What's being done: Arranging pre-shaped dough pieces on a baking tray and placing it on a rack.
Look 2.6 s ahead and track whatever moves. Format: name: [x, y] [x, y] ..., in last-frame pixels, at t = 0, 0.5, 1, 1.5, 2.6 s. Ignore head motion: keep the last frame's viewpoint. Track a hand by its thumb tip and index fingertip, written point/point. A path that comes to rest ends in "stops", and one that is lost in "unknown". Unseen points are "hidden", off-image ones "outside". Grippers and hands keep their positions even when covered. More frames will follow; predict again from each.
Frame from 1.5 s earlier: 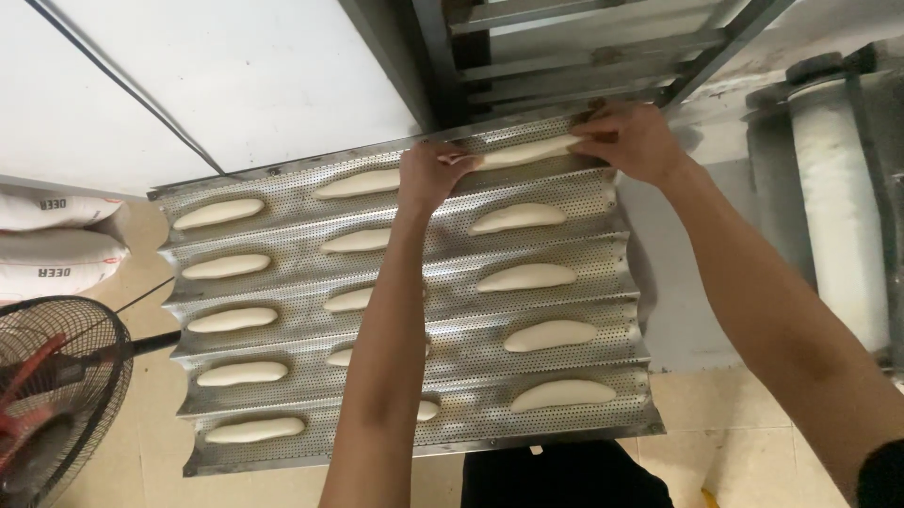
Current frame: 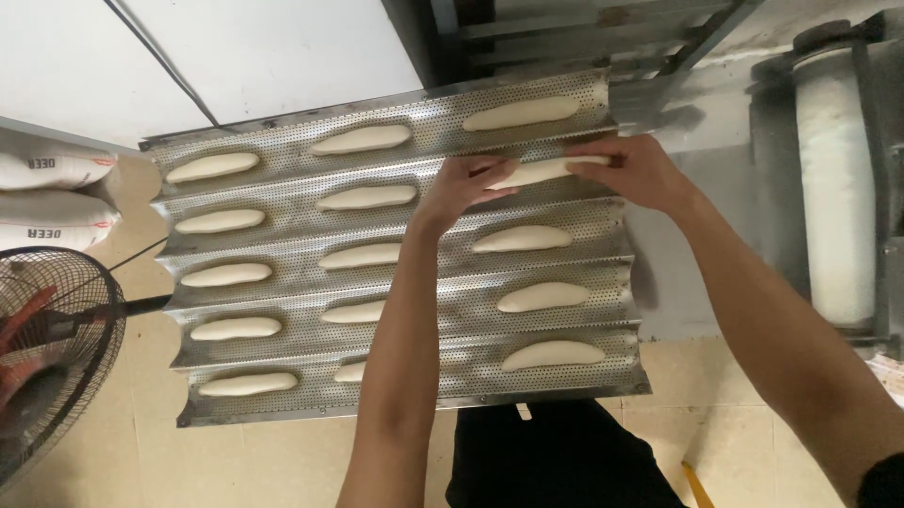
elongated dough piece: [523, 238] [523, 238] [518, 250] [536, 230] [547, 237]
left hand: [508, 165]/[508, 160] [492, 180]/[473, 172] [496, 215]/[506, 223] [527, 227]/[525, 211] [521, 283]/[527, 282]
right hand: [575, 168]/[571, 153] [574, 179]/[571, 157] [506, 263]/[491, 245] [566, 237]/[555, 211] [537, 326]/[520, 306]

